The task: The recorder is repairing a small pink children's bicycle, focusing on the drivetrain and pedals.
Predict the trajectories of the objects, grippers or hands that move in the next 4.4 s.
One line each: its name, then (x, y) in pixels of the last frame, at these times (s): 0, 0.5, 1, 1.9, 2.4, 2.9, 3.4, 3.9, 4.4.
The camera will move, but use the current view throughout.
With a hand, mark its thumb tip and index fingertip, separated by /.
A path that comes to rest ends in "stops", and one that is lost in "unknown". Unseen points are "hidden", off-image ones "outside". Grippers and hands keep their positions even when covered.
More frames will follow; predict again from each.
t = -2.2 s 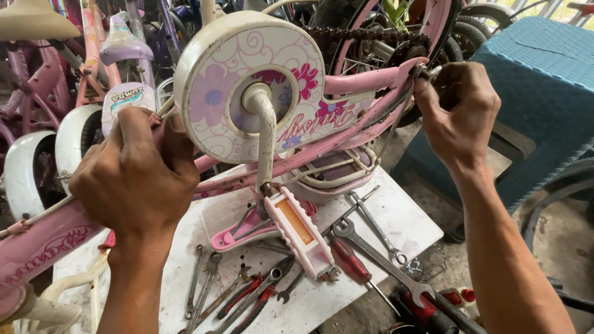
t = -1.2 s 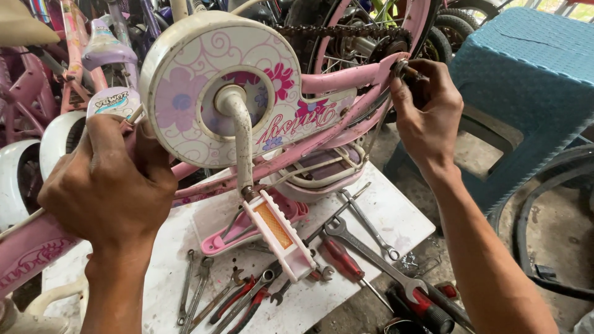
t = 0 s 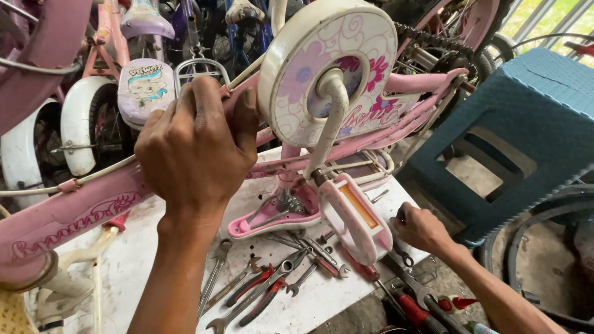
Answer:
square metal nut: (432, 153) (414, 194) (402, 225) stops
small metal axle nut: hidden (406, 214) (442, 147) (482, 95) (473, 91) (471, 93) (472, 93) (474, 89) (467, 85)
left hand: (248, 92)/(215, 109) (246, 88)/(207, 109) (252, 86)/(209, 108) (255, 96)/(214, 111) stops
right hand: (394, 220)/(405, 219) (391, 214)/(399, 211) (456, 141)/(444, 140) (493, 96)/(494, 81) (487, 95)/(490, 90) (475, 101)/(484, 99) (477, 95)/(482, 96) (481, 88)/(483, 102) (479, 84)/(475, 99)

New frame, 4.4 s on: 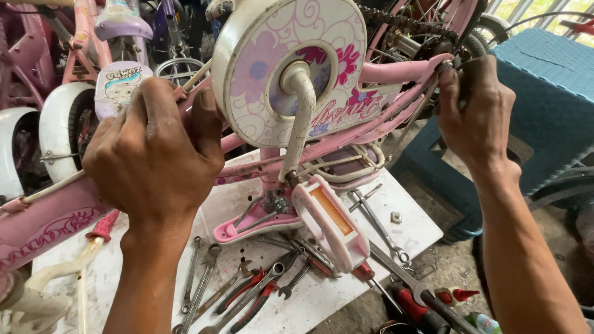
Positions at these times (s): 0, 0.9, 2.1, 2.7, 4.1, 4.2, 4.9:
small metal axle nut: (446, 67) hidden hidden (458, 56) (449, 62) stops
left hand: (208, 92)/(166, 115) (208, 94)/(171, 115) (211, 86)/(169, 107) (201, 75)/(162, 102) (188, 82)/(160, 107) stops
right hand: (458, 64)/(457, 81) (457, 61)/(454, 89) (486, 45)/(446, 93) (471, 41)/(451, 99) (450, 65)/(465, 83) (453, 59)/(460, 92) (463, 55)/(454, 102)

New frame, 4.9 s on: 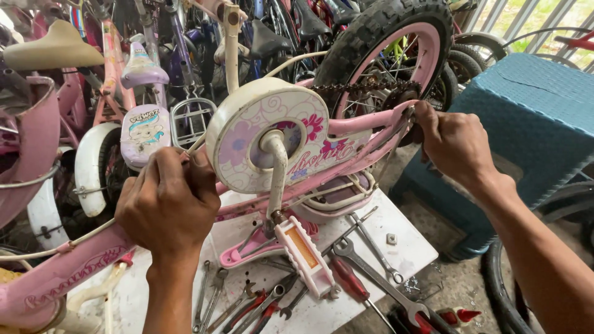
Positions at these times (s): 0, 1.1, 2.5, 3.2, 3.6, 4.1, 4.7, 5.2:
small metal axle nut: (413, 109) (394, 106) (410, 105) (401, 111) stops
small pink children's bicycle: (271, 179) (255, 174) (263, 176) (259, 177) stops
left hand: (196, 154)/(181, 171) (182, 142)/(167, 167) (360, 137)/(370, 108) (355, 131)/(371, 109) (354, 131)/(369, 109) (352, 131)/(368, 112) (352, 137)/(369, 113) (351, 136)/(370, 111)
right hand: (421, 107)/(421, 142) (398, 108)/(410, 121) (414, 101)/(418, 114) (403, 106)/(419, 116) (403, 105)/(413, 122) (399, 113)/(415, 118) (405, 109)/(418, 114) (399, 110)/(417, 111)

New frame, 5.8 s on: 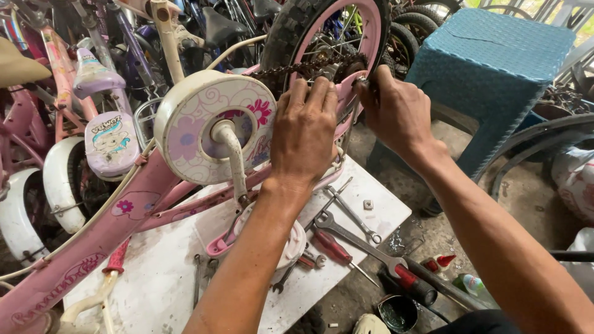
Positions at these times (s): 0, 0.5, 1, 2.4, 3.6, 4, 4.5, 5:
right hand: (356, 85)/(377, 87) (357, 85)/(379, 94) (364, 74)/(379, 87) (371, 71)/(368, 106) (373, 73)/(370, 110) (361, 83)/(383, 89) (368, 77)/(384, 108) (374, 69)/(372, 106)

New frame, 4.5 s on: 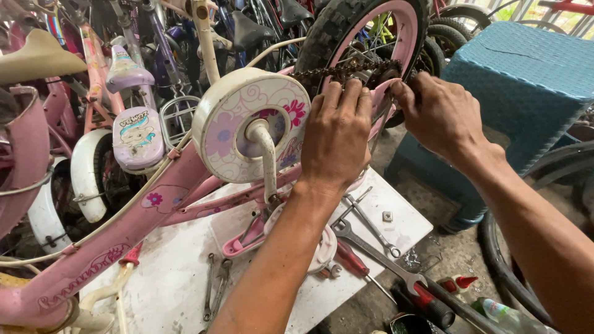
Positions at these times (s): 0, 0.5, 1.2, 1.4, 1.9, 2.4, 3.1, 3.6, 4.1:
right hand: (397, 86)/(411, 117) (404, 78)/(399, 114) (396, 91)/(406, 107) (394, 92)/(406, 98) (409, 82)/(389, 102) (410, 85)/(400, 101) (403, 83)/(397, 103) (395, 85)/(402, 109) (400, 77)/(386, 109)

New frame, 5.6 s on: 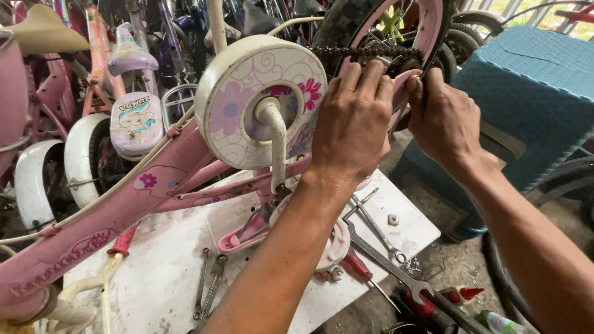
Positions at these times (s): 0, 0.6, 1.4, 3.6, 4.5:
left hand: (376, 110)/(383, 82) (387, 102)/(418, 67) (153, 102)/(194, 112) (188, 134)/(182, 138) (181, 117)/(183, 127)
right hand: (411, 80)/(430, 99) (423, 71)/(420, 91) (415, 76)/(418, 100) (323, 278)/(320, 274) (287, 301)/(278, 280)

